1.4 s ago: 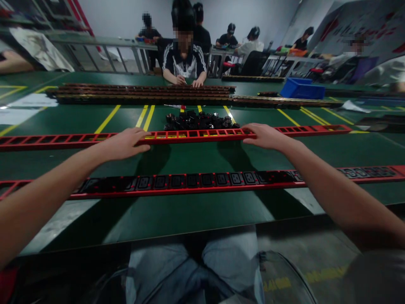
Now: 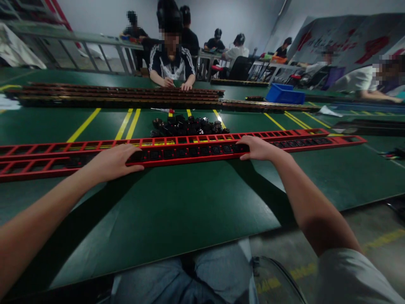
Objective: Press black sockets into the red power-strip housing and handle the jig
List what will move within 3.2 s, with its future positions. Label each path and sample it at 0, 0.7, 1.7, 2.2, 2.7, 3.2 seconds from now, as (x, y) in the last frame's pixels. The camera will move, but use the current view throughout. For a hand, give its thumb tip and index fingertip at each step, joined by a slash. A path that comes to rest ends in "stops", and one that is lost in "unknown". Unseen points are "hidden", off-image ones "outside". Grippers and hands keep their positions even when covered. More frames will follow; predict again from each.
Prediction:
red power-strip housing with black sockets: (187, 153) (195, 154) (227, 153) (219, 163) (227, 174) (233, 174)
left hand: (143, 164)/(140, 151) (102, 169)/(101, 158) (134, 166)/(134, 157) (133, 173)/(132, 164) (136, 199)/(125, 176) (131, 200)/(120, 178)
right hand: (241, 158)/(234, 146) (225, 161)/(223, 148) (241, 142)/(240, 141) (213, 143)/(210, 145) (174, 180)/(176, 172) (175, 180)/(176, 170)

